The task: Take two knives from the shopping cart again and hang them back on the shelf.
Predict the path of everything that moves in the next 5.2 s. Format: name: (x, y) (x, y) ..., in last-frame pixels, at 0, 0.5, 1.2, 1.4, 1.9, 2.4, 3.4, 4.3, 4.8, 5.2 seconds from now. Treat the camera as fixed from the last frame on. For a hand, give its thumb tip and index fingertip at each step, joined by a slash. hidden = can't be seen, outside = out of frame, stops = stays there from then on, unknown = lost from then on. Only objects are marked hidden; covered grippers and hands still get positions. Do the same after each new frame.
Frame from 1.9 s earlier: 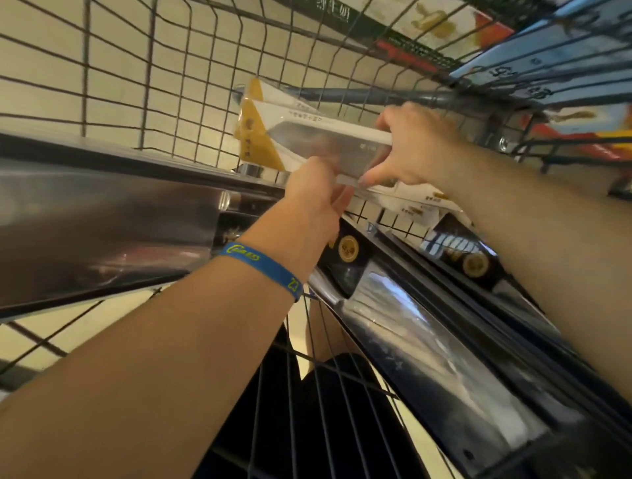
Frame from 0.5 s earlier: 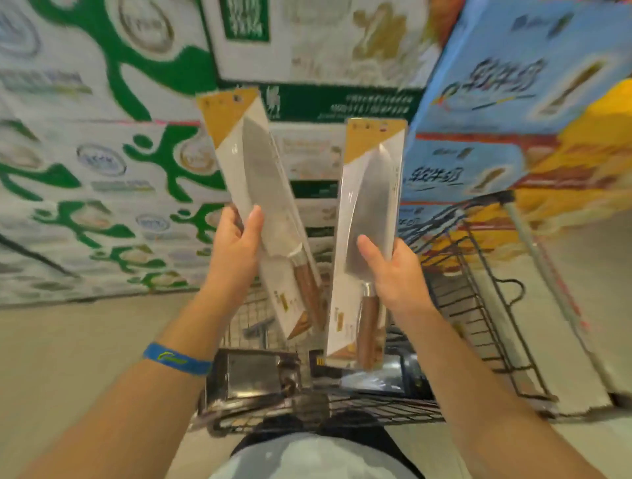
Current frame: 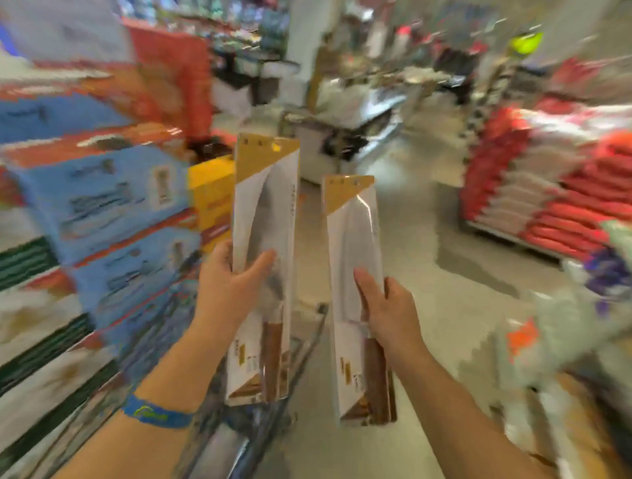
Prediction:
chef's knife in white and yellow pack: (263, 272) outside hidden hidden hidden hidden hidden hidden hidden hidden
chef's knife in white and yellow pack: (358, 299) outside hidden hidden hidden hidden hidden hidden hidden hidden
left hand: (273, 251)/(258, 248) outside unknown

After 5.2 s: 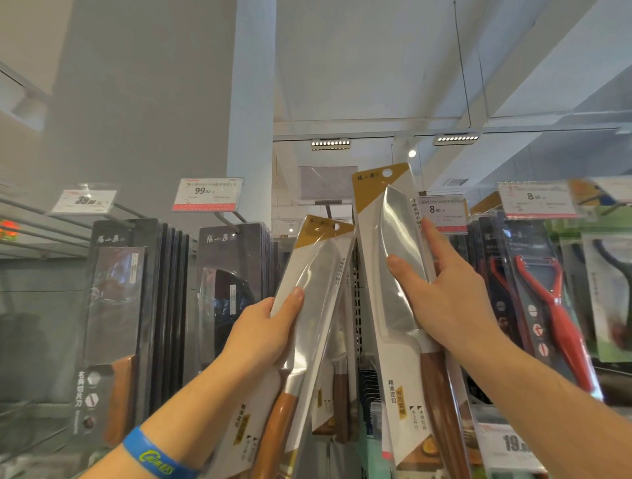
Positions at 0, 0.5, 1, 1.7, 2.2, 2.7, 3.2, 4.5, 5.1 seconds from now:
chef's knife in white and yellow pack: (291, 354) (297, 356) (331, 344) hidden hidden (311, 276) hidden hidden hidden
chef's knife in white and yellow pack: (408, 324) (402, 326) (396, 342) (342, 362) (332, 359) (338, 360) (335, 361) (338, 352) (324, 329)
hinged price tag holder: (327, 184) (327, 184) (327, 184) (333, 190) (328, 194) (328, 196) (327, 194) (335, 196) (329, 219)
left hand: (298, 287)/(297, 315) (303, 287)/(305, 314) (325, 311)/(310, 319) (326, 182)/(324, 184) (317, 194)/(314, 198) (319, 192)/(314, 199) (319, 194)/(313, 200) (327, 199)/(320, 207) (248, 295)/(257, 300)
right hand: (394, 255)/(426, 210) (391, 260)/(421, 213) (379, 280)/(406, 231) (331, 306)/(360, 261) (328, 306)/(357, 268) (346, 303)/(372, 275) (325, 297)/(350, 262) (330, 290)/(355, 266) (314, 325)/(324, 303)

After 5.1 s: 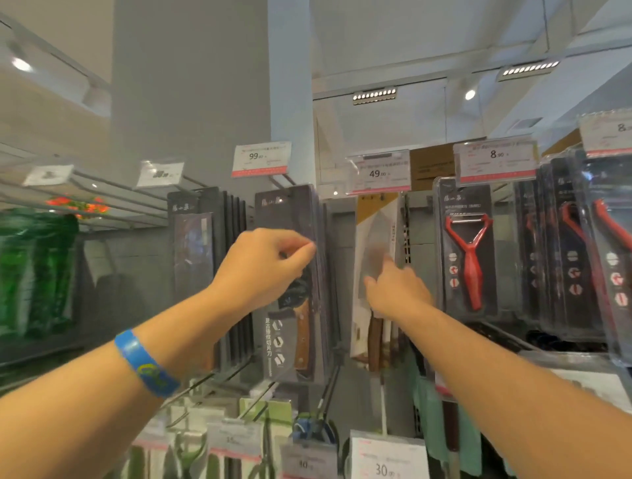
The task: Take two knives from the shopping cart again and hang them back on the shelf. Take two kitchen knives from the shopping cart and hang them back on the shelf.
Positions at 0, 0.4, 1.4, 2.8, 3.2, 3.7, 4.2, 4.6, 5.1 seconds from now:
chef's knife in white and yellow pack: (376, 281) (339, 305) hidden hidden hidden hidden hidden hidden hidden
left hand: (306, 249)/(314, 254) outside unknown
right hand: (367, 278)/(375, 258) outside unknown

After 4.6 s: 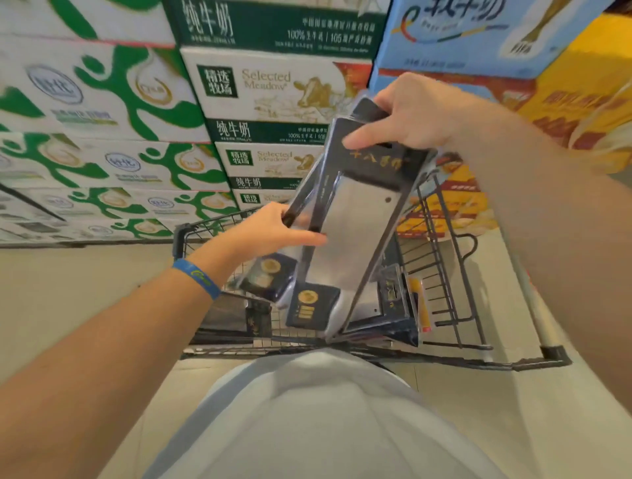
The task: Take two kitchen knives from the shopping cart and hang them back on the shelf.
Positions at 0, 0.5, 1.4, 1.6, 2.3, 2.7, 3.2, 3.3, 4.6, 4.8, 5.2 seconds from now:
steel cleaver in black pack: (301, 212) (281, 214) outside outside hidden hidden hidden hidden hidden hidden hidden
steel cleaver in black pack: (351, 225) (323, 227) outside hidden hidden hidden hidden hidden hidden hidden hidden
left hand: (326, 237)/(313, 235) (300, 195)/(282, 204) outside outside unknown
right hand: (342, 139)/(372, 133) (314, 240)/(335, 222) outside unknown

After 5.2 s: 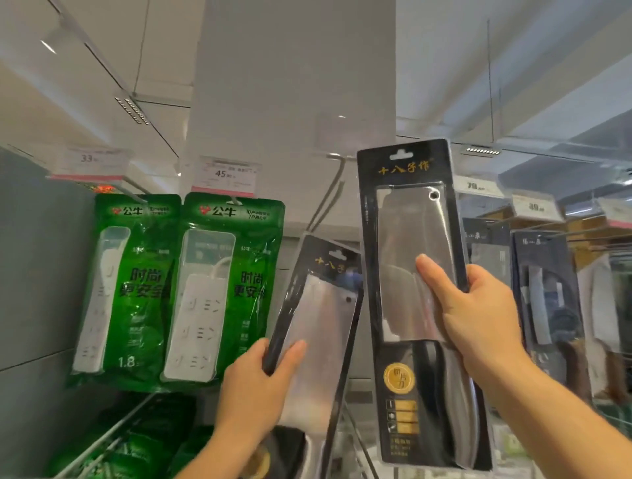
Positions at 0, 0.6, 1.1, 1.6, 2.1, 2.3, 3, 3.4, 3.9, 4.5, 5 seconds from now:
steel cleaver in black pack: (306, 370) (283, 374) (300, 342) (312, 339) (310, 337) (307, 339) (301, 338) (310, 311) stops
steel cleaver in black pack: (422, 304) (424, 326) (426, 335) (419, 334) (431, 335) (423, 339) (397, 347) (402, 348) (331, 369) (309, 374) (334, 341)
hinged price tag holder: (345, 134) (345, 134) (345, 134) (345, 134) (345, 134) (345, 134) (345, 134) (345, 134) (353, 157) (347, 161) (349, 154)
left hand: (301, 337)/(291, 351) (285, 329)/(280, 337) (294, 280)/(292, 293) (319, 283)/(311, 301) (305, 275)/(301, 291) (308, 272)/(294, 280) (301, 278)/(280, 291) (301, 243)/(276, 224) (325, 158)/(326, 148) (324, 161)/(323, 152) (331, 151)/(326, 153)
right hand: (423, 255)/(441, 288) (426, 265)/(448, 287) (429, 273)/(436, 305) (421, 276)/(430, 308) (436, 279)/(444, 313) (430, 281)/(435, 311) (393, 280)/(407, 311) (402, 284)/(412, 312) (334, 305)/(366, 347) (310, 329)/(339, 363) (346, 277)/(370, 310)

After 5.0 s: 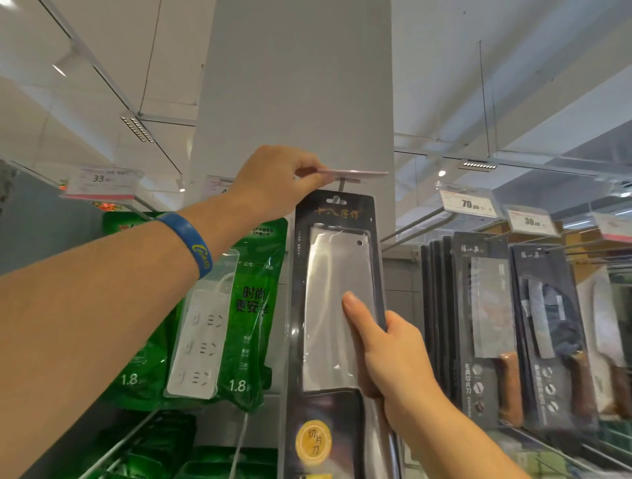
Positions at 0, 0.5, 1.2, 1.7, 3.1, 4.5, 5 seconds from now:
steel cleaver in black pack: (338, 356) (311, 363) (334, 359) (332, 352) hidden hidden hidden
hinged price tag holder: (351, 174) (351, 177) (356, 173) (346, 187) hidden hidden hidden
left hand: (333, 170)/(328, 172) (335, 173)/(327, 176) (350, 171)/(331, 179) (346, 181)/(335, 182) unknown
right hand: (349, 292)/(373, 324) (318, 300)/(333, 341) (348, 296)/(362, 320) (333, 293)/(357, 306) unknown

